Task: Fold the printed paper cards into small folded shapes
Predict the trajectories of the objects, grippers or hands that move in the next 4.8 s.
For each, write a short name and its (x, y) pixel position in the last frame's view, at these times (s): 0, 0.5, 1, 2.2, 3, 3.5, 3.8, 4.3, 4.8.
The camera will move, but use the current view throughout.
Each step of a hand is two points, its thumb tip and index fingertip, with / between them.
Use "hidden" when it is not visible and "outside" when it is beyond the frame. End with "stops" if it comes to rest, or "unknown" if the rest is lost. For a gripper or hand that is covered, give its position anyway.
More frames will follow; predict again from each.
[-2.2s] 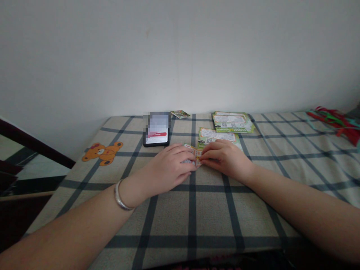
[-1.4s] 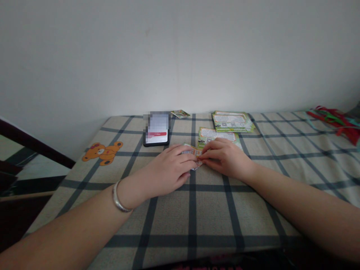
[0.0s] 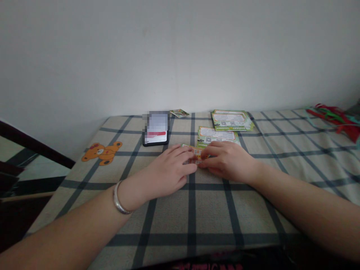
left hand: (188, 174)/(194, 170) (188, 174)/(196, 170) (188, 176)/(195, 172) (189, 174)/(194, 171) (191, 169)/(193, 167) (190, 166)/(189, 165) (189, 163)/(189, 164) (187, 163)/(190, 161) (189, 166)/(192, 164)
right hand: (205, 168)/(198, 167) (213, 161)/(208, 164) (215, 159)/(211, 162) (211, 157)/(208, 156) (208, 160)/(207, 159) (204, 165)/(202, 159) (207, 160)/(203, 158) (205, 164)/(201, 163) (203, 169)/(200, 161)

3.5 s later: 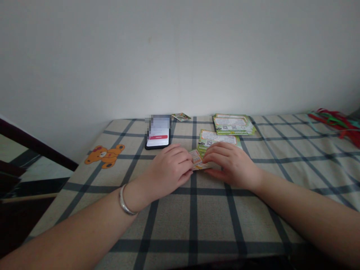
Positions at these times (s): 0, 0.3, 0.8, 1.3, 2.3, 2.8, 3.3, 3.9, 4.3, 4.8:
left hand: (192, 171)/(191, 170) (191, 168)/(192, 169) (189, 168)/(193, 166) (191, 171)/(194, 169) (189, 165)/(199, 155) (188, 163)/(197, 147) (191, 171)/(200, 166) stops
right hand: (206, 170)/(204, 164) (209, 165)/(205, 163) (208, 170)/(204, 168) (206, 175)/(203, 166) (212, 157)/(209, 154) (210, 157)/(208, 149) (210, 156)/(208, 147) (211, 169)/(205, 154) (212, 173)/(206, 158) (214, 175)/(205, 164)

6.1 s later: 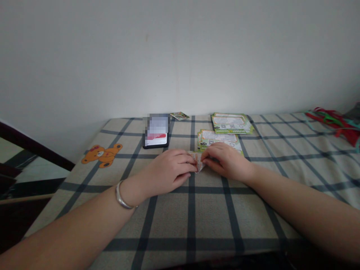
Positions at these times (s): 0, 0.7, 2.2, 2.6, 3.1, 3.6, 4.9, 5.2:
left hand: (189, 174)/(200, 171) (189, 174)/(198, 174) (190, 176)/(199, 172) (189, 176)/(199, 171) (190, 176)/(200, 171) (186, 181)/(198, 172) (188, 181)/(194, 174) (188, 180)/(193, 175)
right hand: (204, 161)/(202, 162) (198, 159)/(199, 160) (205, 164)/(203, 163) (204, 163)/(200, 164) (204, 163)/(197, 162) (204, 162)/(202, 161) (205, 172)/(201, 172) (204, 171)/(202, 171)

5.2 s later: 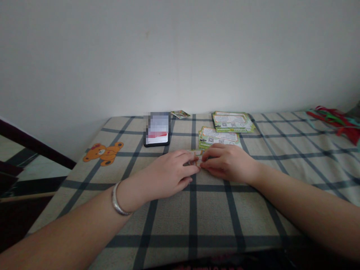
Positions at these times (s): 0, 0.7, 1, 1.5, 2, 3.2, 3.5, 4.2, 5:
left hand: (190, 178)/(195, 173) (189, 175)/(196, 175) (188, 175)/(200, 171) (186, 173)/(199, 174) (186, 170)/(197, 171) (192, 179)/(201, 167) (192, 173)/(195, 168) (187, 164)/(191, 160) (190, 167)/(196, 163)
right hand: (206, 169)/(204, 169) (211, 161)/(210, 164) (214, 159)/(212, 161) (214, 158)/(211, 160) (214, 157)/(211, 159) (210, 159)/(205, 153) (209, 161)/(202, 155) (210, 161)/(204, 160) (208, 164)/(198, 161)

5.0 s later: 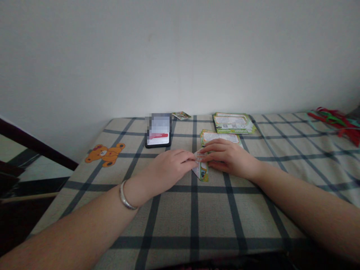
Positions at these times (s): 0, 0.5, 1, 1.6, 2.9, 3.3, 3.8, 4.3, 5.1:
left hand: (191, 168)/(197, 164) (190, 164)/(192, 162) (194, 170)/(196, 164) (193, 172)/(196, 164) (193, 169)/(194, 168) (193, 169)/(193, 168) (193, 167)/(189, 168) stops
right hand: (209, 165)/(200, 162) (206, 168)/(202, 167) (206, 166)/(207, 166) (207, 171)/(208, 167) (206, 173)/(207, 171) (204, 170)/(202, 169) (203, 163)/(205, 167) (199, 164)/(202, 165) (200, 161)/(201, 161)

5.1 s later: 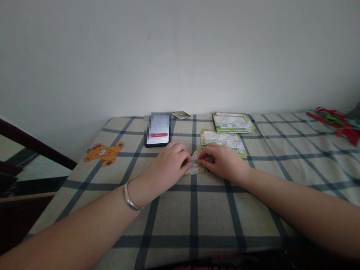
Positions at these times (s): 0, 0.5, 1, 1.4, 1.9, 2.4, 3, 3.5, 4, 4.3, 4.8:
left hand: (192, 164)/(188, 164) (188, 162)/(191, 159) (192, 166)/(197, 164) (194, 169)/(198, 167) (193, 170)/(196, 168) (187, 168)/(187, 170) (182, 165)/(189, 172) (185, 165)/(188, 168) (189, 165)/(193, 158) (192, 168)/(194, 152) (193, 171)/(195, 153)
right hand: (199, 161)/(200, 160) (201, 161)/(202, 160) (210, 161)/(208, 163) (211, 164)/(201, 168) (214, 163)/(208, 168) (218, 161)/(214, 167) (225, 162)/(218, 168) (227, 159)/(219, 166) (211, 164)/(207, 159) stops

